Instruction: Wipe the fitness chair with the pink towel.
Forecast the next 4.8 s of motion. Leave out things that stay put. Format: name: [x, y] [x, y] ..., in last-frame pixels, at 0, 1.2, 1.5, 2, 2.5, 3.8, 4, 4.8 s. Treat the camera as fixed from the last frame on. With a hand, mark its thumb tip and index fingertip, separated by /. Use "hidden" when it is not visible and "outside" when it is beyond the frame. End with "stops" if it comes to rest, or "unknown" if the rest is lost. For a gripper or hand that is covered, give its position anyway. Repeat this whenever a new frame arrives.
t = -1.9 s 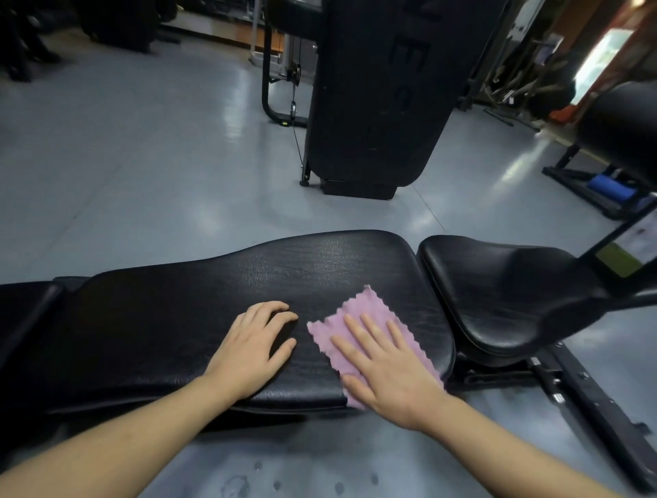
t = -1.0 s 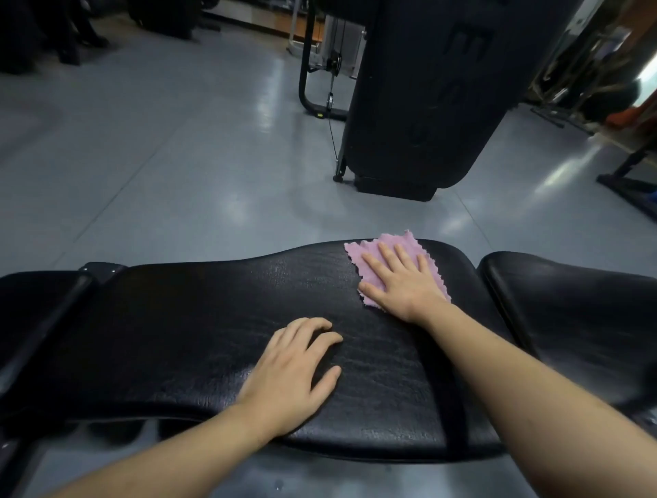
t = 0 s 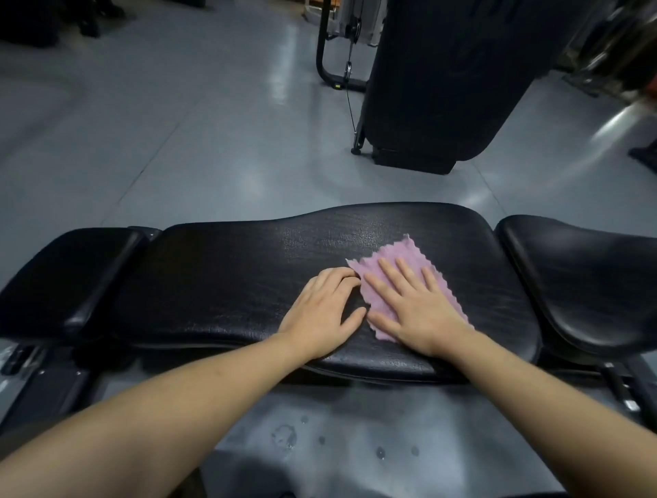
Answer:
pink towel: [402, 289] [397, 318] [386, 310] [351, 239] [335, 247] [290, 243] [282, 261] [256, 264]
left hand: [361, 308]/[358, 283] [341, 307]/[338, 294] [259, 289]/[256, 270] [210, 286]/[209, 265] stops
right hand: [373, 312]/[368, 269] [362, 343]/[356, 300] [359, 337]/[352, 291] [323, 252]/[324, 222] [302, 263]/[306, 231] [258, 256]/[262, 225] [247, 282]/[251, 245] [216, 286]/[226, 250]

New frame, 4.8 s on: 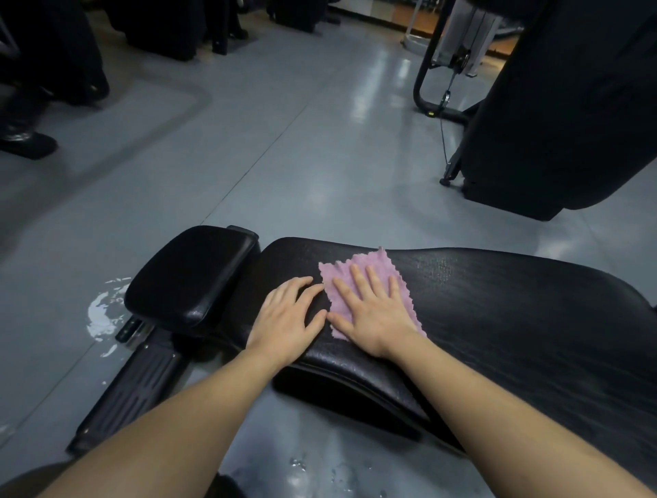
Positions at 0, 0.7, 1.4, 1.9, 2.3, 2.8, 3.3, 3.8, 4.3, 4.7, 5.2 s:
pink towel: [368, 296] [344, 294] [295, 298] [287, 263] [266, 297] [295, 324] [393, 363] [498, 407] [588, 435] outside outside
left hand: [320, 310]/[319, 284] [282, 302]/[267, 276] [190, 300]/[171, 279] [191, 299]/[171, 279] [192, 298]/[173, 279] [237, 302]/[237, 279] [333, 308]/[335, 286] [393, 335]/[386, 306] [398, 334]/[385, 306] [406, 323]/[389, 301] [409, 322]/[392, 303]
right hand: [328, 312]/[337, 274] [310, 313]/[312, 276] [259, 324]/[266, 282] [249, 277]/[255, 249] [223, 323]/[228, 288] [263, 361]/[255, 310] [357, 394]/[361, 334] [466, 469]/[463, 393] outside/[549, 415] [618, 491]/[610, 412] [619, 413]/[648, 372]

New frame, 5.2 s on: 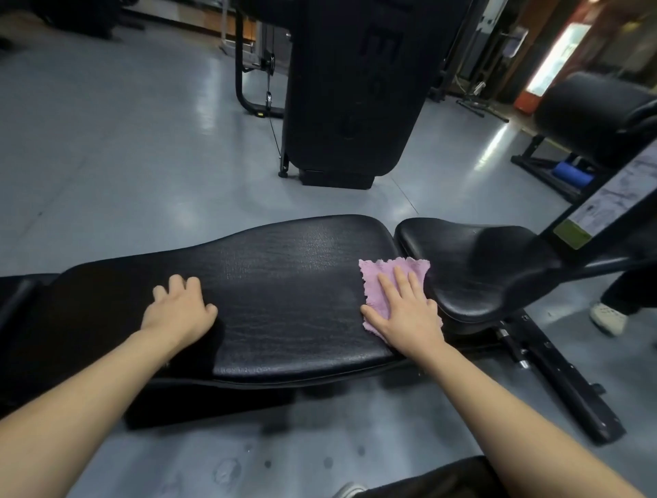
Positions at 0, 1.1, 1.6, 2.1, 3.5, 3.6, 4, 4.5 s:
pink towel: [396, 295] [369, 230] [351, 224] [233, 246] [156, 264] [146, 266] [99, 276] [51, 314]
left hand: [210, 301]/[194, 291] [203, 324]/[195, 310] [212, 326]/[198, 314] [215, 296]/[202, 283] [101, 333]/[96, 304] [83, 337]/[75, 308] [18, 347]/outside outside
right hand: [364, 306]/[381, 273] [342, 232]/[358, 219] [328, 215]/[340, 221] [194, 246]/[215, 251] [112, 261]/[141, 262] [96, 264]/[128, 263] [42, 284]/[76, 271] outside/[30, 340]

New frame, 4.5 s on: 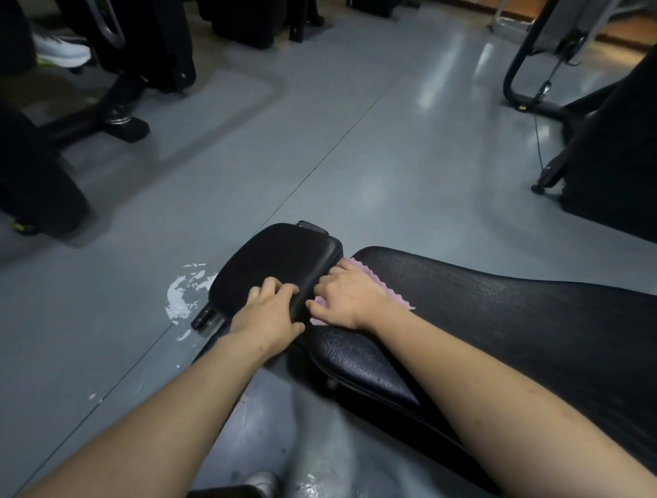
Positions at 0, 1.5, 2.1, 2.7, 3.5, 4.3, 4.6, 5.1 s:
pink towel: [355, 293] [426, 354] [366, 333] [383, 332] [269, 254] [262, 285] [265, 283] [279, 284]
left hand: [303, 319]/[297, 285] [308, 318]/[296, 291] [325, 308]/[332, 287] [407, 345]/[411, 308] [268, 224]/[271, 200] [281, 290]/[274, 265] [289, 294]/[281, 265] [301, 282]/[295, 258]
right hand: [311, 299]/[333, 308] [378, 394]/[380, 322] [352, 341]/[350, 293] [462, 358]/[445, 309] [453, 353]/[445, 309] [452, 351]/[444, 308] [448, 348]/[444, 314] [384, 341]/[382, 293]

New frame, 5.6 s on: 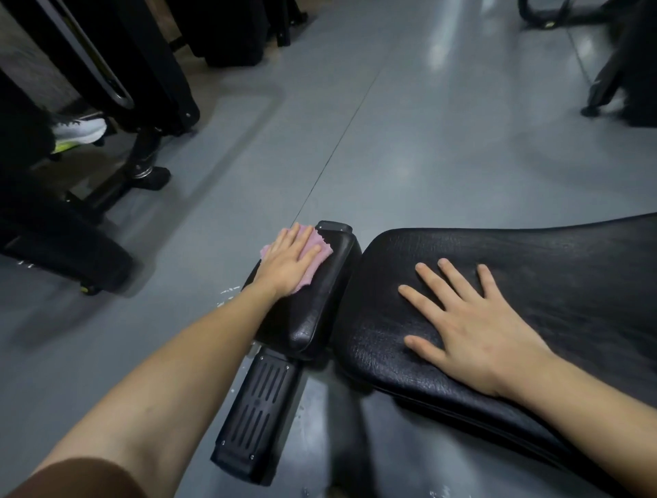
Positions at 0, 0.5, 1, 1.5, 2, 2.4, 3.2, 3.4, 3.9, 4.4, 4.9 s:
pink towel: [298, 255] [312, 298] [307, 319] [335, 258] [321, 240] [286, 251] [263, 308] [273, 329] [301, 317] [312, 281] [295, 274]
left hand: [316, 245]/[306, 226] [327, 317]/[347, 291] [324, 328]/[336, 316] [353, 258]/[362, 251] [320, 219]/[319, 239] [297, 225]/[292, 249] [256, 287]/[244, 293] [274, 312]/[269, 293] [319, 336]/[330, 293] [340, 274]/[331, 235] [317, 254]/[297, 236]
right hand: [409, 334]/[420, 301] [407, 333]/[407, 288] [409, 334]/[406, 284] [408, 332]/[415, 295] [408, 335]/[414, 297] [408, 334]/[416, 297] [409, 335]/[405, 280] stops

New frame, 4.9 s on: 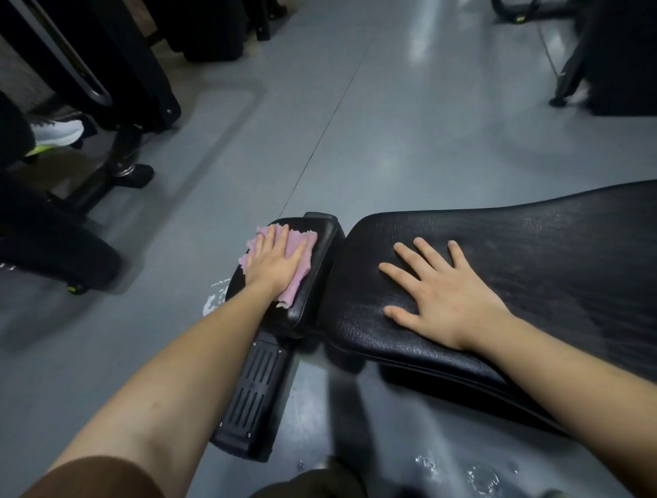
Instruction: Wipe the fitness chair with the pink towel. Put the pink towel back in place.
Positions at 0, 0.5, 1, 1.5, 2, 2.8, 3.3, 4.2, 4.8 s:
pink towel: [283, 260] [274, 299] [272, 278] [276, 282] [299, 313] hidden hidden hidden hidden
left hand: [303, 240]/[283, 225] [299, 280]/[282, 256] [297, 256]/[282, 237] [287, 261]/[283, 244] [294, 281]/[304, 274] unknown

